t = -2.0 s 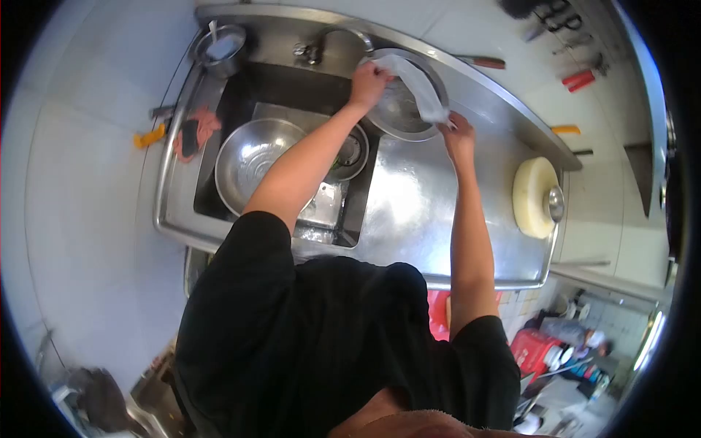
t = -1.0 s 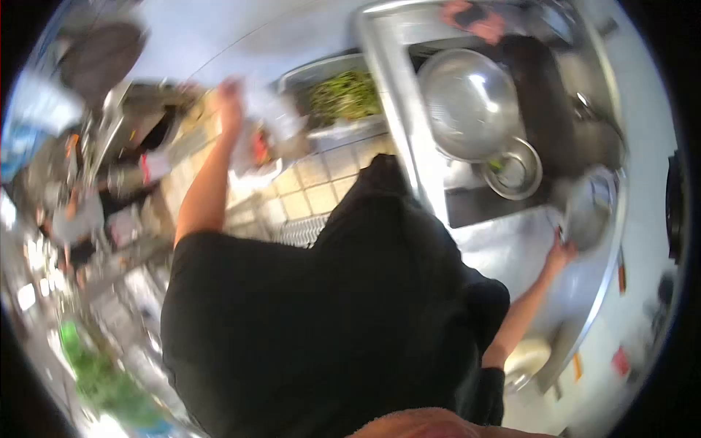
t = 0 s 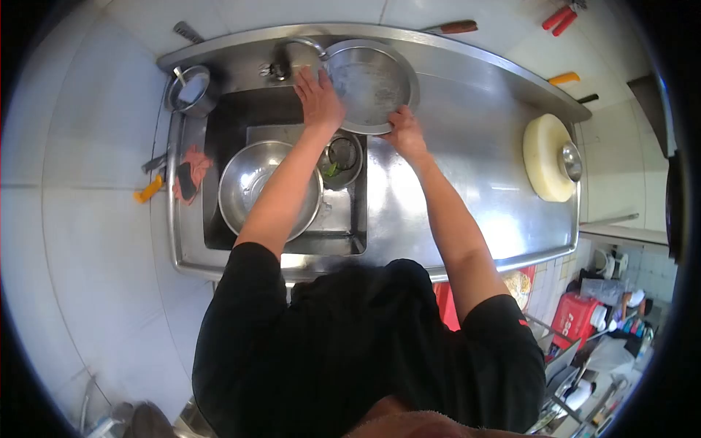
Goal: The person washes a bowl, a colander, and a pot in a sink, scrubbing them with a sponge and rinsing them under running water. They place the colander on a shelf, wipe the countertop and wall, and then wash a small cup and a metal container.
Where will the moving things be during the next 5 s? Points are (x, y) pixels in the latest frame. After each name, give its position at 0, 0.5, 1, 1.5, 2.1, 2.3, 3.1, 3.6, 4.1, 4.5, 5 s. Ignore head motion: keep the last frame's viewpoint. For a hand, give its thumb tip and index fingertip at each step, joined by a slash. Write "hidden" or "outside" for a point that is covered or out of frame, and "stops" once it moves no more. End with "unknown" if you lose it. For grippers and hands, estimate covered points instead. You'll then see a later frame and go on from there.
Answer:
left hand: (331, 91)/(321, 71) (368, 134)/(359, 131) (359, 115)/(356, 111) (355, 112)/(352, 107) (365, 115)/(363, 110) (370, 117)/(368, 112) (365, 113)/(360, 109) (360, 107)/(357, 102) (384, 120)/(380, 120) (338, 119)/(334, 116) (370, 125)/(364, 123)

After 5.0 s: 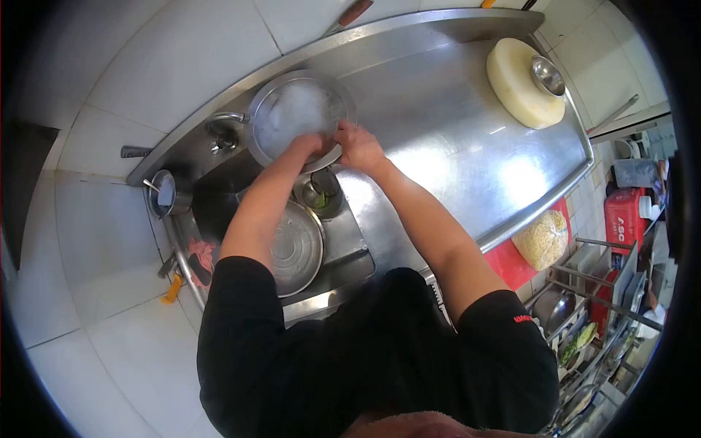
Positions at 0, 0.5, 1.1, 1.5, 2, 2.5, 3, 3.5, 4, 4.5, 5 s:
left hand: (329, 148)/(324, 147) (293, 141)/(291, 139) (267, 107)/(271, 104) (247, 114)/(248, 106) (252, 135)/(238, 126) (261, 145)/(246, 132) (257, 146)/(245, 134) (265, 147)/(248, 134) (265, 148)/(253, 135) stops
right hand: (335, 153)/(341, 143) (334, 156)/(340, 144) (333, 157)/(340, 144) (335, 158)/(340, 142) (337, 157)/(341, 143) (337, 162)/(339, 142) (338, 162)/(339, 142) (339, 162)/(340, 141) (340, 162)/(340, 142) (339, 162)/(337, 142) (389, 161)/(391, 140)

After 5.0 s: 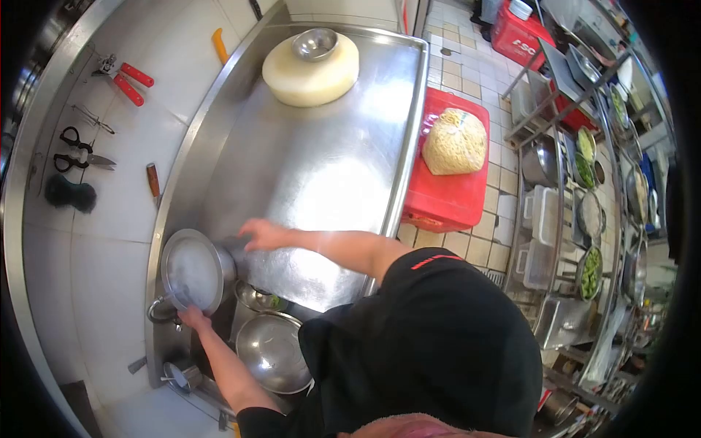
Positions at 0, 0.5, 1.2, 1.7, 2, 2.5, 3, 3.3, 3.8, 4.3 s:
wide-rimmed steel basin: (195, 272) (197, 267) (197, 268) (192, 262) (194, 261) (222, 227) (297, 135) (342, 81) (366, 86) (372, 72)
round cream cutting board: (310, 68) (311, 68) (295, 77) (291, 83) stops
left hand: (191, 306)/(183, 300) (192, 307)/(178, 307) (197, 311)/(180, 311) (198, 308)/(185, 309) (200, 307)/(187, 307) (221, 281)/(199, 281) (279, 214)/(250, 211) (319, 167)/(296, 161) (367, 109)/(343, 101) (362, 133)/(347, 125)
right hand: (249, 253)/(240, 237) (342, 68)/(356, 67) (323, 67)/(339, 60) (351, 148)/(347, 123) unknown

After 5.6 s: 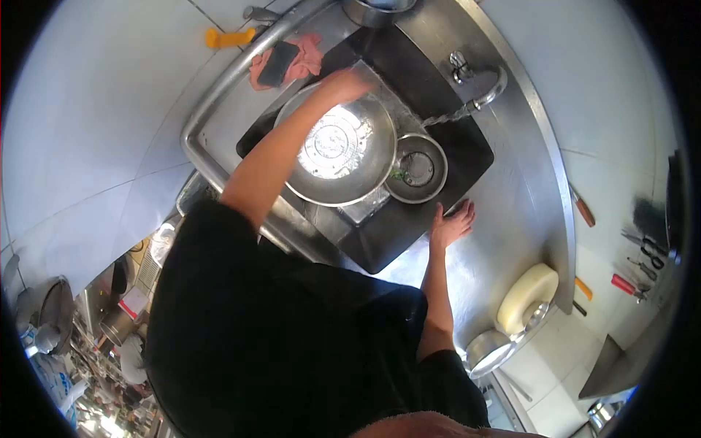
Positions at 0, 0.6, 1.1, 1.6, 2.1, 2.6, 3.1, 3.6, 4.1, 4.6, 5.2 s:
steel colander with ringed base: (334, 143) (342, 144) (349, 131) (366, 153) (382, 151) (369, 139) (394, 180) (392, 169) (381, 152) (373, 137) (362, 133)
blue and green sponge: hidden outside (416, 97) (380, 185) (334, 177) (317, 160) (463, 151) (458, 123) (448, 113) (427, 138) (416, 156)
left hand: (376, 91)/(361, 87) (290, 140)/(294, 117) (290, 129)/(302, 97) (309, 158)/(318, 133) (315, 156)/(324, 134) (304, 130)/(311, 112) (345, 167)/(347, 160) (365, 207)/(378, 189) (387, 148)/(385, 138) (359, 139)/(369, 137) (304, 129)/(323, 130)
right hand: (445, 206)/(469, 201) outside (413, 101)/(426, 91) (382, 198)/(379, 183) (337, 180)/(337, 164) (315, 178)/(316, 153) (446, 165)/(449, 139) (451, 119)/(440, 110) (446, 113)/(436, 102) (427, 138)/(421, 132) (423, 149)/(408, 139)

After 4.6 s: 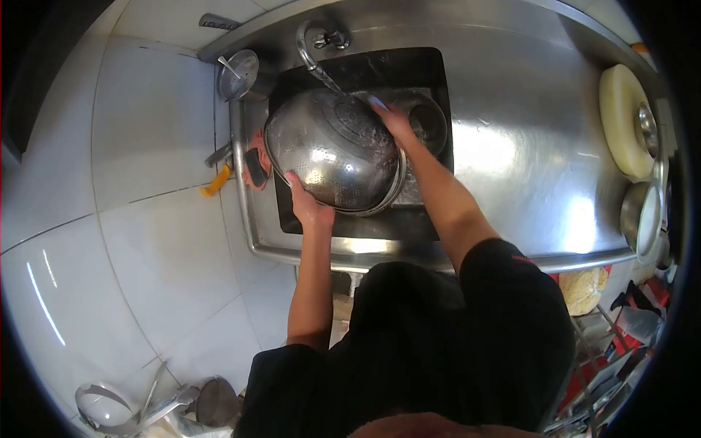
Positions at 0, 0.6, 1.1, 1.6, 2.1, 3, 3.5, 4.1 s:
steel colander with ringed base: (332, 149) (333, 152) (330, 161) (331, 145) (352, 132) (434, 83) (391, 141) (348, 156)
blue and green sponge: (377, 103) (362, 130) (345, 162) (381, 158) (511, 192) stops
left hand: (289, 171)/(307, 159) (270, 194)/(292, 181) (284, 175)/(303, 187) (272, 157)/(294, 154) (263, 166)/(292, 145) (337, 56)/(361, 56) (308, 94)/(337, 111) (275, 180)/(278, 151)
right hand: (376, 104)/(377, 102) (391, 110)/(377, 115) (335, 178)/(347, 149) (378, 168)/(385, 147) (475, 115)/(466, 114) (525, 106)/(505, 96) (456, 165)/(465, 179) (408, 180)/(405, 148)

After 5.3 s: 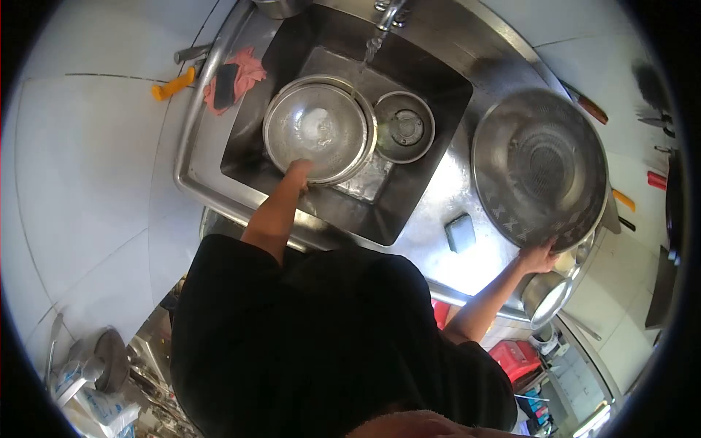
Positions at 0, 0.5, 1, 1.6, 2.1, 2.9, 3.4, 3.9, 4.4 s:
steel colander with ringed base: (540, 170) (534, 196) stops
fine-mesh steel colander: (315, 131) (320, 124) (321, 126) (335, 106) (369, 109) (363, 115) (349, 120) (351, 125) (340, 112)
blue and green sponge: (460, 232) (460, 232) (459, 221) (441, 179) (310, 91) (349, 91) (383, 77) (361, 152) (316, 168)
left hand: (314, 159)/(309, 164) (280, 150)/(275, 154) (306, 118)/(307, 115) (249, 87)/(250, 59) (302, 146)/(299, 127) (300, 146)/(300, 129) (289, 157)/(288, 139) (290, 155)/(290, 137) (280, 149)/(277, 132)
right hand: (552, 237)/(558, 236) (502, 260)/(490, 247) (453, 226)/(476, 217) (435, 190)/(450, 174) (313, 99)/(320, 86) (351, 97)/(358, 83) (384, 89)/(381, 73) (375, 160)/(363, 145) (330, 174)/(322, 160)

